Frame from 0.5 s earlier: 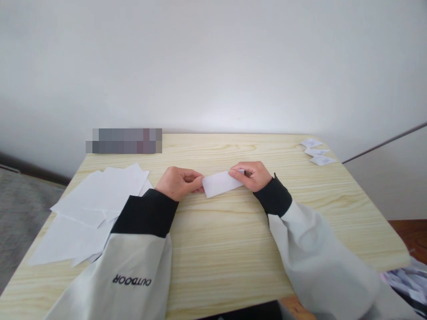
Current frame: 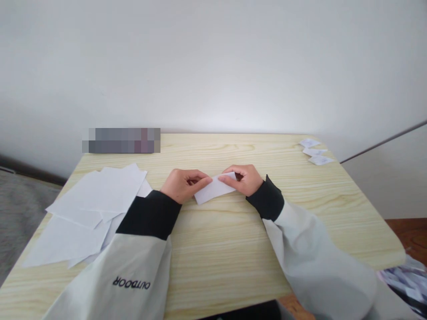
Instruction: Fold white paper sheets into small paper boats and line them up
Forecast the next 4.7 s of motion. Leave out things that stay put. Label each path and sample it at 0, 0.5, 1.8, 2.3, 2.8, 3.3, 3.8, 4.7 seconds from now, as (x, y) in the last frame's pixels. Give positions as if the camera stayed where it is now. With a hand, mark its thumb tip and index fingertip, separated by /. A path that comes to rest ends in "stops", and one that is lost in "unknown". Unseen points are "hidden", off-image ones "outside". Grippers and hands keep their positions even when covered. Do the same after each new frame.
white paper being folded into a boat: (215, 188) (213, 184) (211, 187) (215, 185) (212, 182) (206, 189) (206, 193) (203, 193)
left hand: (211, 178)/(209, 182) (207, 178)/(209, 173) (201, 180)/(216, 177) (213, 182)/(214, 175) (214, 182)/(210, 175) (212, 175)/(209, 177) (212, 177)/(209, 179) (210, 179)/(207, 182)
right hand: (219, 178)/(222, 180) (223, 172)/(220, 173) (227, 188)/(218, 186) (228, 189)/(222, 187) (224, 182)/(222, 183) (219, 177)/(220, 180) (218, 179)/(220, 182) (227, 179)/(227, 184)

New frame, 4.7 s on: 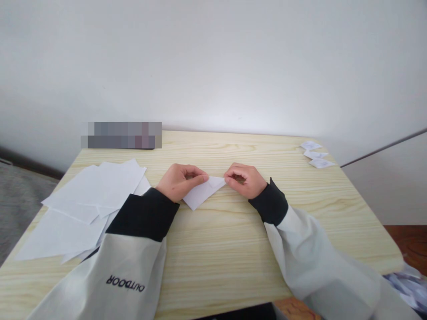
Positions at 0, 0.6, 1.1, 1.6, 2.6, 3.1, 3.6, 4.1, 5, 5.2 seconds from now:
white paper being folded into a boat: (203, 192) (204, 196) (210, 197) (215, 191) (214, 167) stops
left hand: (210, 178)/(206, 181) (212, 180)/(210, 183) (205, 180)/(213, 176) (207, 178)/(212, 179) (211, 179)/(213, 174) (209, 177)/(208, 180) (209, 182)/(217, 178) stops
right hand: (227, 179)/(227, 184) (220, 183)/(221, 189) (231, 180)/(232, 187) (225, 178)/(222, 170) (225, 169)/(227, 172) (221, 177)/(221, 178) (220, 171)/(226, 174) (227, 171)/(229, 174) stops

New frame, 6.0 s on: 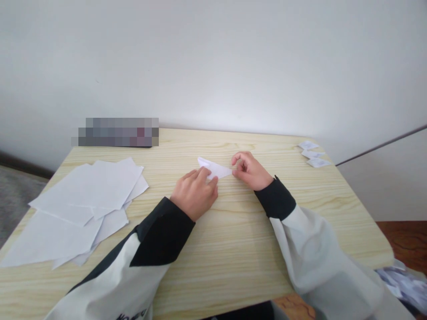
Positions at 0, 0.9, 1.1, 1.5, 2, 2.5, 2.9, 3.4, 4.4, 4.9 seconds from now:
white paper being folded into a boat: (214, 169) (214, 169) (214, 170) (215, 172) (214, 174) (215, 174) (214, 175) (214, 175) (214, 180) (212, 179)
left hand: (215, 184)/(216, 181) (215, 183)/(215, 182) (216, 183)/(215, 182) (213, 177)/(214, 177) (209, 176)/(211, 166) (210, 177)/(212, 166) (206, 172)/(209, 167) (205, 170)/(205, 171) (201, 182)/(209, 178) (195, 183)/(204, 179)
right hand: (234, 171)/(234, 165) (223, 177)/(225, 164) (231, 173)/(228, 162) (220, 174)/(220, 167) (218, 176)/(218, 165) (220, 175)/(217, 166) (220, 172)/(217, 169) (223, 169)/(217, 169) (225, 179)/(219, 176) (228, 179)/(219, 176)

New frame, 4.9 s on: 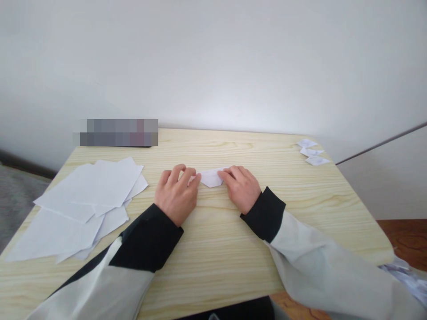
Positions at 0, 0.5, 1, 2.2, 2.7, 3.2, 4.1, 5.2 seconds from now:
white paper being folded into a boat: (210, 178) (212, 178) (211, 176) (210, 178) (211, 181) (215, 182) (212, 179) (212, 167)
left hand: (193, 182)/(202, 177) (196, 181)/(204, 177) (203, 176)/(202, 166) (211, 176)/(208, 174) (204, 177)/(210, 175) (206, 184)/(216, 178) (208, 173)/(205, 173) (202, 171)/(205, 171)
right hand: (225, 178)/(217, 174) (224, 179)/(218, 175) (221, 174)/(218, 172) (214, 175)/(214, 176) (215, 176)/(216, 178) (220, 178)/(221, 179) (226, 176)/(221, 180) (221, 171)/(218, 172)

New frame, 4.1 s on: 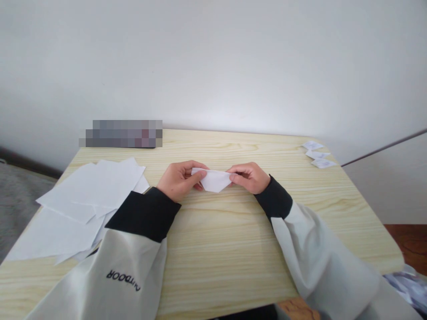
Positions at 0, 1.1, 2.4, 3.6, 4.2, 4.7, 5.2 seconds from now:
white paper being folded into a boat: (215, 180) (214, 168) stops
left hand: (211, 174)/(208, 173) (205, 172)/(208, 172) (202, 170)/(206, 170) (200, 167)/(203, 165) (198, 167)/(203, 163) (197, 168)/(203, 163) (206, 171)/(209, 166)
right hand: (229, 177)/(224, 182) (224, 172)/(221, 173) (227, 172)/(223, 173) (229, 168)/(219, 164) (225, 170)/(210, 171) (240, 169)/(225, 172) (222, 174)/(219, 168)

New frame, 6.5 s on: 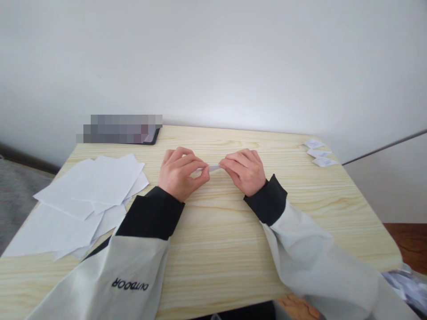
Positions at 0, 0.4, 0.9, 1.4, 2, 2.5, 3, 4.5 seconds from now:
white paper being folded into a boat: (213, 168) (221, 161) (218, 169) (210, 162) (212, 168) (218, 166) (207, 169) (209, 168)
left hand: (207, 165)/(206, 170) (201, 163)/(203, 167) (206, 170)/(212, 151) (191, 162)/(201, 154) (210, 166)/(209, 166) (209, 168)/(215, 167) (207, 171)/(215, 166) (211, 169)/(212, 164)
right hand: (223, 166)/(218, 168) (237, 157)/(233, 160) (228, 165)/(225, 169) (229, 168)/(226, 159) (226, 165)/(220, 170) (229, 164)/(223, 160) (224, 168)/(221, 166) (221, 168)/(223, 170)

